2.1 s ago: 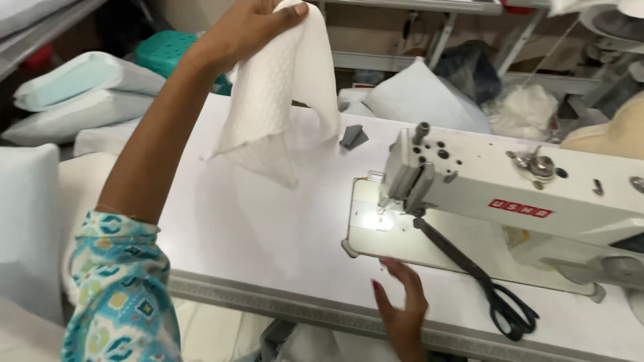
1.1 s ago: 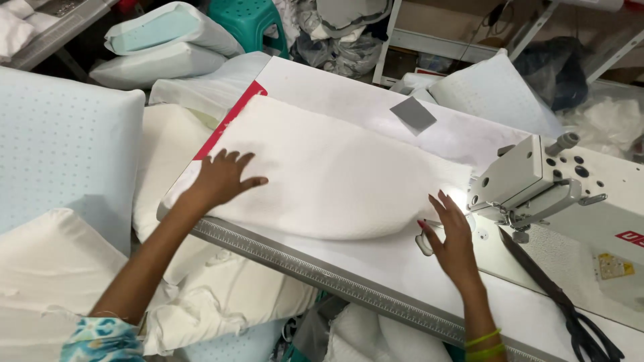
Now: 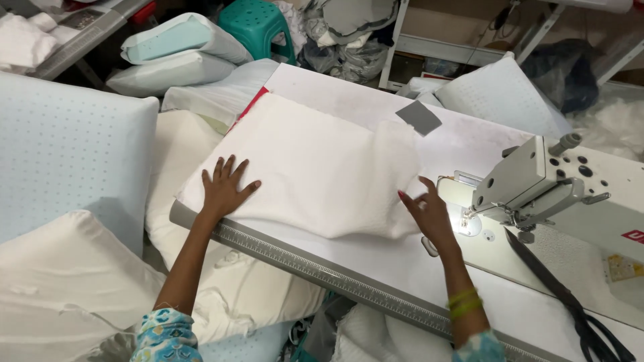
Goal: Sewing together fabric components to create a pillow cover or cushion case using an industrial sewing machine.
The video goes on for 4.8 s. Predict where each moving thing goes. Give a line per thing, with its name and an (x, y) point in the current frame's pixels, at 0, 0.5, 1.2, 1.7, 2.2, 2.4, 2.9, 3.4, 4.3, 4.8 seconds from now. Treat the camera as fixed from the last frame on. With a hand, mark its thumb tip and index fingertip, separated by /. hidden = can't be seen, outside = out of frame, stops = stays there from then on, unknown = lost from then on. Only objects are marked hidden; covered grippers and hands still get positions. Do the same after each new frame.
white quilted fabric panel: (312, 169) (327, 207) (328, 200) (324, 175) stops
white fabric panel with grey border: hidden outside outside outside outside outside outside outside outside (411, 353)
left hand: (259, 186)/(245, 162) (249, 172)/(230, 155) (231, 197)/(210, 171) (353, 310)/(356, 293) (414, 347)/(406, 341) (476, 361)/outside (527, 357)/(516, 361) (538, 313)/(532, 326) outside unknown
right hand: (403, 199)/(421, 186) (407, 323)/(435, 295) (407, 283)/(416, 255) outside outside outside outside outside outside outside

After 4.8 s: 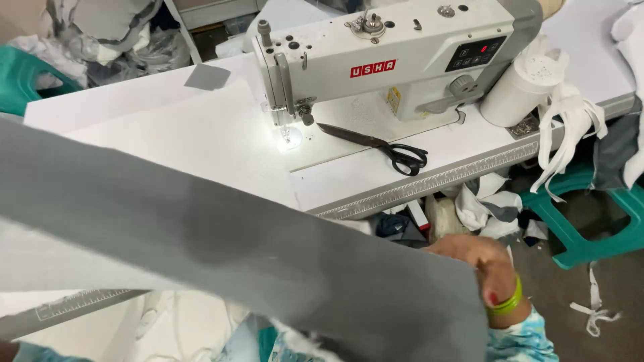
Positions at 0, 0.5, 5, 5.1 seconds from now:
white quilted fabric panel: (171, 136) (171, 136) (68, 111) (67, 114)
white fabric panel with grey border: (241, 256) (158, 327) (134, 183) (131, 186)
right hand: (475, 306)/(440, 292) (342, 262)/(337, 260) unknown

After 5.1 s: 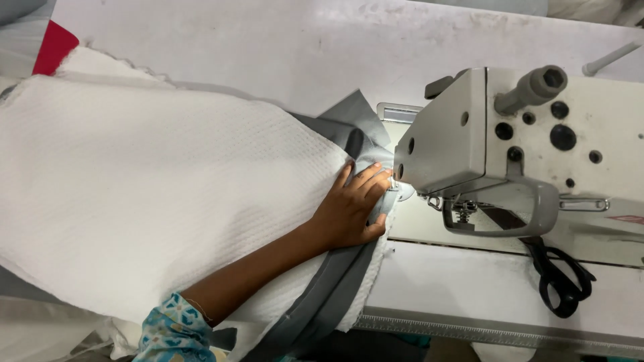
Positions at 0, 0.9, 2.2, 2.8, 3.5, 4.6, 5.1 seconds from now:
white quilted fabric panel: (101, 68) (95, 68) (80, 130) (85, 93) (82, 93) (355, 303) (362, 304)
white fabric panel with grey border: (176, 191) (175, 188) (161, 245) (164, 218) (166, 212) (167, 242) (179, 221)
left hand: (381, 218)/(385, 185) (378, 211)/(383, 189) (358, 267)/(365, 252) (372, 248)/(373, 214) (381, 232)/(381, 198) outside outside
right hand: (582, 299)/(593, 299) (409, 223)/(390, 208) (388, 266)/(384, 254) (396, 262)/(381, 244) (400, 240)/(389, 226) (327, 350)/(315, 334) (334, 342)/(330, 342)

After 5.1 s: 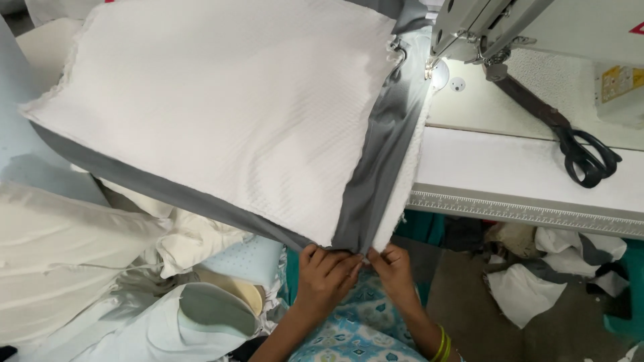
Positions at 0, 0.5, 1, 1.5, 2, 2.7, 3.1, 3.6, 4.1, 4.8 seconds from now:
white quilted fabric panel: (402, 191) (410, 180) (407, 193) (415, 188) (407, 188) (202, 8) (219, 11) (206, 12) (179, 5) outside
white fabric panel with grey border: (236, 116) (232, 116) (234, 116) (243, 132) (238, 123) (245, 118) (250, 114) (251, 116) (239, 123) (238, 110)
left hand: (357, 265)/(356, 254) (366, 275)/(367, 261) (352, 266)/(358, 253) (377, 265)/(377, 251) (368, 273)/(371, 263) (372, 276)/(375, 266) (373, 283)/(380, 266) (368, 276)/(371, 265) (355, 252)/(358, 249) (354, 235)/(356, 232)
right hand: (370, 252)/(366, 253) (388, 259)/(373, 255) (371, 264)/(360, 259) (361, 241)/(370, 217) (348, 267)/(350, 254) (378, 265)/(372, 267) (382, 267)/(371, 256) (440, 235)/(437, 219) (437, 179)/(419, 171) (437, 179)/(417, 170)

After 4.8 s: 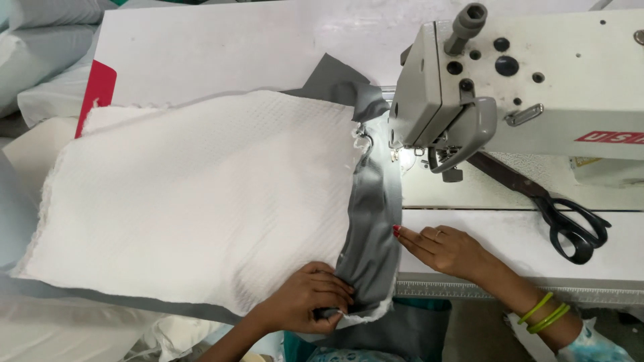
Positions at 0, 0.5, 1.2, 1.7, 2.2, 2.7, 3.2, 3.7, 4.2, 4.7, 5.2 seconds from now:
white quilted fabric panel: (111, 118) (113, 111) (90, 111) (92, 127) (108, 111) (98, 113) (89, 105) (365, 202) (384, 210) (306, 247) (213, 291)
white fabric panel with grey border: (211, 201) (208, 193) (205, 182) (207, 191) (215, 179) (217, 173) (212, 160) (210, 177) (235, 179) (230, 170) (214, 163)
left hand: (340, 315)/(342, 312) (340, 300)/(343, 296) (387, 291)/(386, 280) (369, 283)/(371, 271) (368, 277)/(370, 266) (365, 250)/(366, 239) (385, 228)/(384, 217) (360, 204)/(356, 202) (378, 226)/(374, 222) (382, 235)/(384, 224) (387, 229)/(387, 220)
right hand: (421, 239)/(399, 233) (422, 220)/(400, 210) (419, 204)/(396, 201) (416, 221)/(402, 216) (415, 221)/(396, 212) (418, 194)/(399, 186) (410, 179)/(402, 168) (337, 264)/(346, 226) (347, 281)/(353, 257) (403, 230)/(385, 212) (413, 223)/(393, 202)

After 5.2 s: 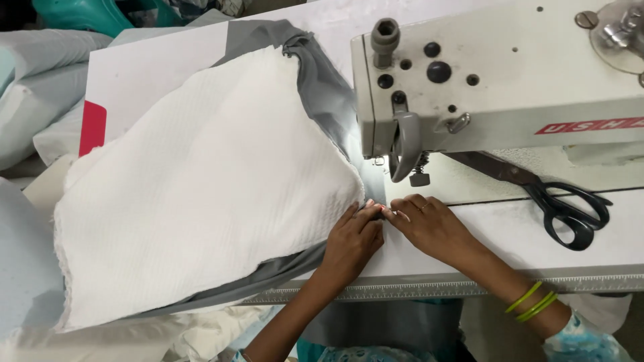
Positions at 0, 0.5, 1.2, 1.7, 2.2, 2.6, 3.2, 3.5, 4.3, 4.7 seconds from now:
white quilted fabric panel: (216, 307) (217, 292) (243, 275) (242, 279) (243, 280) (234, 287) (222, 291) (222, 294) (212, 306) (218, 305)
white fabric panel with grey border: (206, 186) (203, 174) (208, 168) (210, 172) (211, 166) (215, 174) (210, 176) (208, 181) (192, 193) (193, 196)
left hand: (381, 232)/(379, 223) (373, 188)/(372, 178) (359, 183)/(361, 180) (370, 208)/(366, 198) (371, 210)/(378, 190) (371, 205)/(376, 185) (371, 193)/(372, 177) stops
right hand: (408, 223)/(386, 204) (402, 182)/(387, 165) (378, 201)/(383, 181) (367, 232)/(377, 207) (409, 210)/(413, 211) (403, 203)/(402, 191) (401, 203)/(390, 180) (403, 208)/(395, 187) (399, 204)/(392, 194) (409, 184)/(415, 168)

